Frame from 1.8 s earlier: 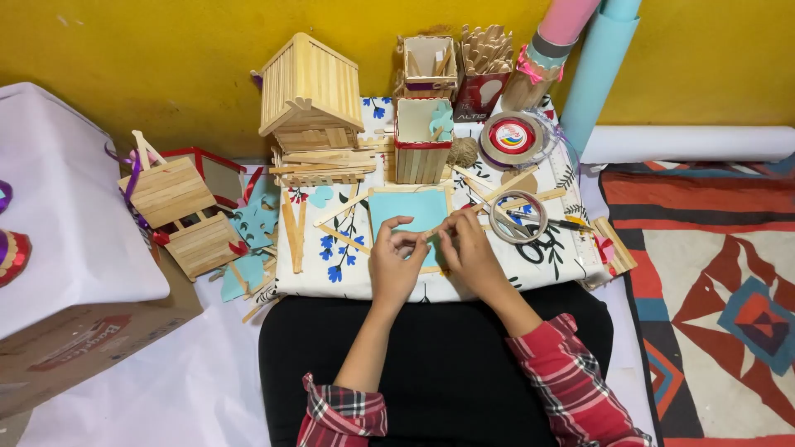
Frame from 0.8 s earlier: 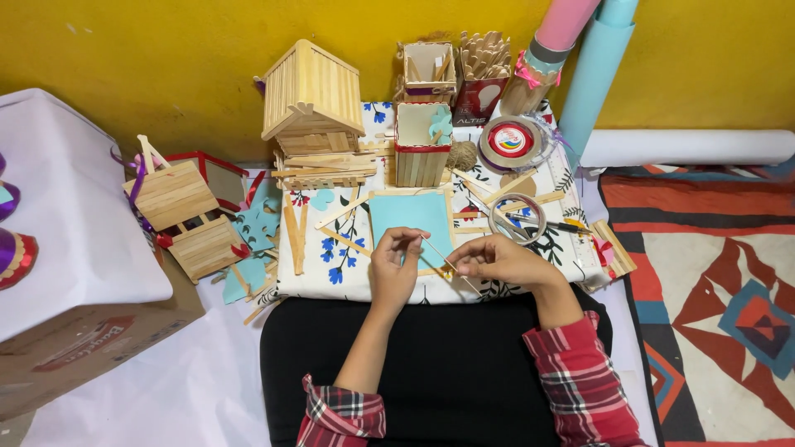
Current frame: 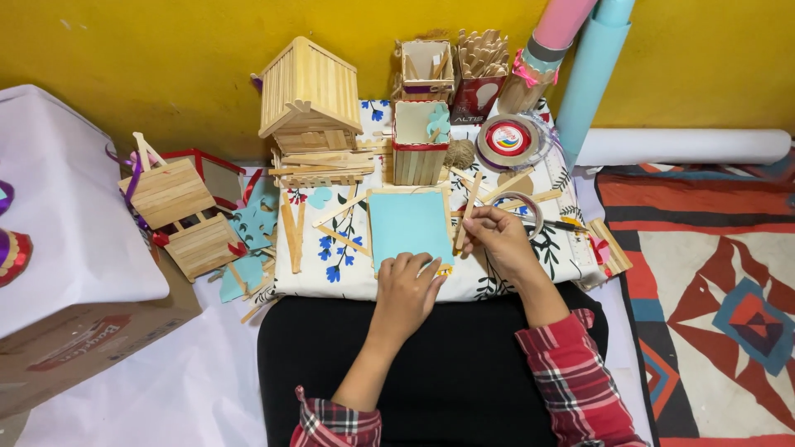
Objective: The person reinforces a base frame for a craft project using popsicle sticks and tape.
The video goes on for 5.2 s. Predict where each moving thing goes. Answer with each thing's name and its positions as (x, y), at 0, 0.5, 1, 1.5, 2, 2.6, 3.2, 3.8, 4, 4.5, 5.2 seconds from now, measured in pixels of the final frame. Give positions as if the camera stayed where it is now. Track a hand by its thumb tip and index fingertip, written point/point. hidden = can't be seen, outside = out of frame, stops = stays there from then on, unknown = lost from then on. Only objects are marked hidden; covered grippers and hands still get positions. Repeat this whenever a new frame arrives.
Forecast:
light blue paper sheet: (410, 228) (409, 230) (412, 229) (418, 229) (379, 220) (400, 240) (401, 238) (404, 235) (402, 237) (401, 238) (381, 244)
wooden popsicle stick: (468, 211) (466, 225) (442, 258) (445, 260) (460, 228) (449, 251) (449, 253) (453, 253) (454, 253) (456, 254) (489, 227)
wooden popsicle stick: (424, 271) (424, 272) (410, 273) (418, 273) (425, 227) (433, 222) (434, 226) (440, 228) (440, 229) (441, 233) (445, 223)
left hand: (447, 275)/(442, 262) (425, 275)/(415, 270) (408, 279)/(398, 275) (401, 269)/(388, 244) (404, 257)/(405, 263) (429, 245)/(434, 261) (438, 243)/(437, 264) (432, 248)/(439, 266) (429, 250)/(436, 267) (432, 257)/(439, 276) (436, 258)/(436, 280)
right hand: (465, 222)/(464, 216) (460, 231)/(460, 229) (440, 274)/(439, 265) (444, 273)/(443, 265) (439, 238)/(457, 210) (431, 253)/(430, 263) (436, 254)/(431, 264) (439, 253)/(445, 275) (440, 252)/(445, 273) (446, 256)/(438, 264) (465, 236)/(450, 246)

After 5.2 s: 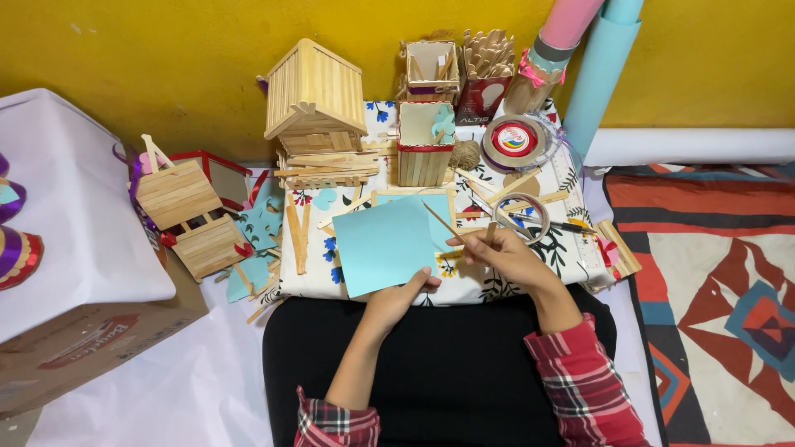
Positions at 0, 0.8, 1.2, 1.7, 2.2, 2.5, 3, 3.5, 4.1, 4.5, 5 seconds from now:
light blue paper sheet: (384, 246) (423, 270) (432, 285) (425, 290) (425, 290) (425, 290) (424, 291) (426, 292) (435, 288) stops
wooden popsicle stick: (492, 228) (470, 240) (446, 259) (444, 268) (451, 268) (456, 266) (461, 266) (461, 265) (507, 218) (524, 216) (489, 232)
wooden popsicle stick: (447, 225) (436, 228) (444, 244) (443, 246) (443, 245) (443, 244) (445, 244) (445, 242) (478, 227) (485, 218) (459, 244)
left hand: (438, 260)/(439, 281) (405, 229)/(406, 223) (421, 235)/(427, 240) (421, 238)/(427, 242) (424, 240)/(429, 245) (422, 241)/(429, 244) (422, 240)/(428, 244) (423, 241)/(428, 245) (423, 238)/(425, 239) (442, 247)/(431, 238) (463, 286)/(434, 245)
right hand: (467, 238)/(453, 247) (466, 241)/(453, 241) (445, 245)/(443, 235) (446, 246)/(445, 244) (449, 246)/(446, 248) (449, 245)/(446, 247) (453, 242)/(448, 248) (451, 241)/(447, 249) (478, 227)/(475, 221) (486, 213)/(483, 211) (465, 249)/(464, 239)

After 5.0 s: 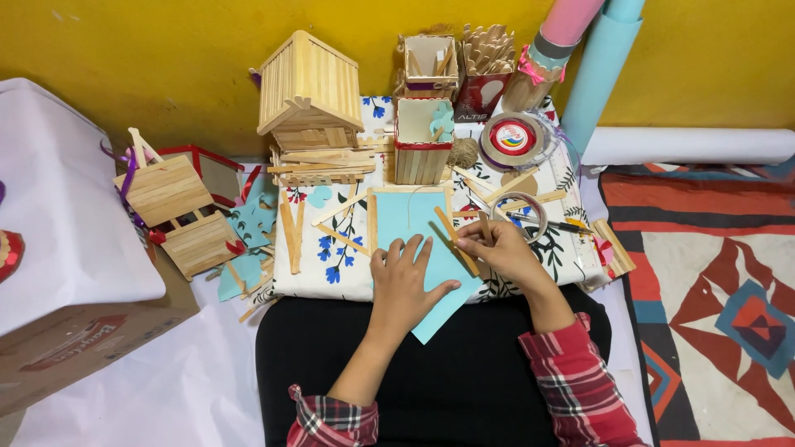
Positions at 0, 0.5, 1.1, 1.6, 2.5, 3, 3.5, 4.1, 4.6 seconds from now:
light blue paper sheet: (435, 286) (429, 272) (427, 258) (428, 263) stops
wooden popsicle stick: (486, 228) (481, 236) (468, 242) (464, 243) (465, 240) (466, 238) (463, 242) (458, 246) (456, 248)
left hand: (460, 283)/(430, 241) (451, 277)/(429, 237) (459, 288)/(427, 234) (454, 269)/(424, 229) stops
right hand: (461, 246)/(460, 235) (459, 251)/(456, 241) (457, 250)/(452, 240) (455, 251)/(451, 242) stops

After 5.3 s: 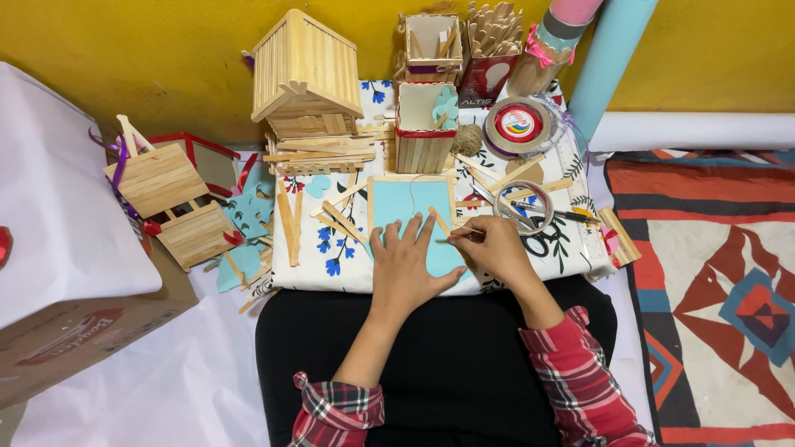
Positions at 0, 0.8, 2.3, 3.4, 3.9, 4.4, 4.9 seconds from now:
light blue paper sheet: (437, 255) (438, 256) (428, 273) (463, 264) (469, 252) (458, 234) (460, 227)
wooden popsicle stick: (460, 238) (461, 244) (474, 235) (495, 216) (516, 197) (480, 215) (449, 238)
wooden popsicle stick: (451, 237) (450, 235) (445, 231) (454, 225) (441, 224) (426, 215) (425, 217)
left hand: (463, 270)/(432, 215) (466, 275)/(431, 215) (423, 231)/(414, 213) (422, 237)/(432, 237) (419, 251)/(423, 247) (422, 233)/(409, 226) (408, 232)/(411, 229)
right hand: (456, 245)/(454, 238) (466, 263)/(462, 246) (463, 254)/(462, 243) (479, 212)/(486, 223) (521, 191)/(518, 174) (494, 220)/(487, 210) (470, 244)/(465, 238)

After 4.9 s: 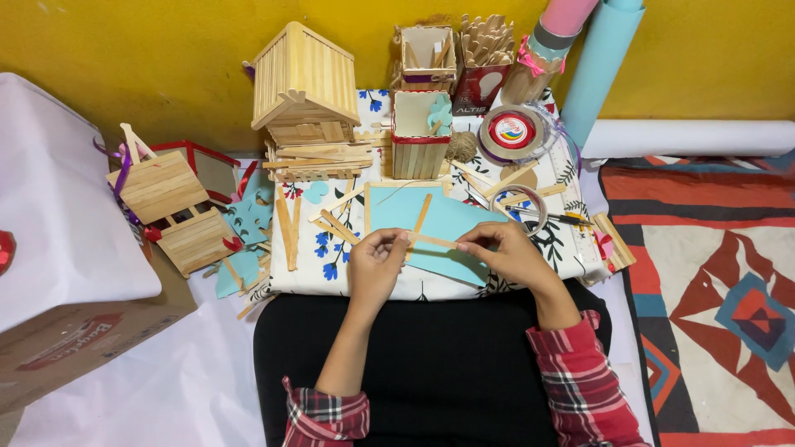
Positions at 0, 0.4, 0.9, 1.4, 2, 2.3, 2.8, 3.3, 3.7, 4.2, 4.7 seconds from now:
light blue paper sheet: (455, 236) (455, 236) (455, 236) (455, 236) (455, 236) (455, 236) (455, 236) (447, 240) (403, 231) (420, 305) (426, 295)
wooden popsicle stick: (443, 243) (442, 261) (443, 268) (438, 267) (436, 266) (437, 266) (436, 267) (456, 224) (458, 226) (453, 219) (453, 219)
wooden popsicle stick: (420, 220) (420, 220) (420, 220) (420, 220) (420, 220) (420, 220) (420, 220) (418, 216) (375, 204) (428, 252) (434, 241)
left hand: (403, 238)/(406, 234) (408, 250)/(409, 248) (408, 268)/(411, 247) (410, 265)/(415, 257) (402, 259)/(408, 253) (407, 262)/(412, 258) (403, 259)/(406, 250) (410, 241)/(404, 238) (351, 224)/(358, 219) (429, 255)/(412, 218) (418, 247)/(419, 241)
right hand: (464, 249)/(460, 243) (466, 266)/(462, 260) (462, 271)/(460, 271) (454, 275)/(452, 267) (456, 273)/(452, 267) (455, 273)/(453, 268) (455, 273)/(454, 267) (470, 237)/(473, 237) (468, 239)/(471, 236) (439, 260)/(436, 242) (443, 242)/(444, 245)

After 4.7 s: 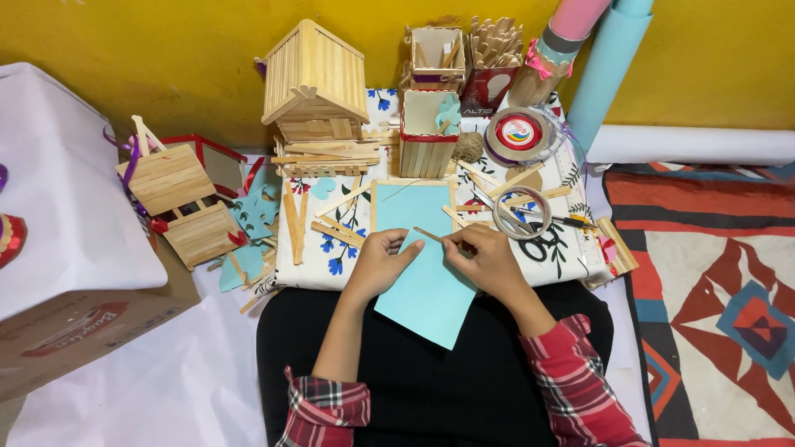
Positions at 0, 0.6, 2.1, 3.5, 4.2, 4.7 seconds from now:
light blue paper sheet: (427, 293) (428, 299) (430, 276) stops
wooden popsicle stick: (437, 240) (416, 234) (439, 232) stops
left hand: (420, 246)/(422, 240) (418, 251)/(424, 240) (404, 230)/(410, 226) (409, 230)/(413, 222) (401, 228)/(408, 223) (400, 228)/(407, 223)
right hand: (446, 242)/(447, 244) (471, 219)/(471, 221) (472, 249)/(470, 229) (468, 247)/(468, 239) (469, 253)/(468, 229) (468, 245)/(466, 230)

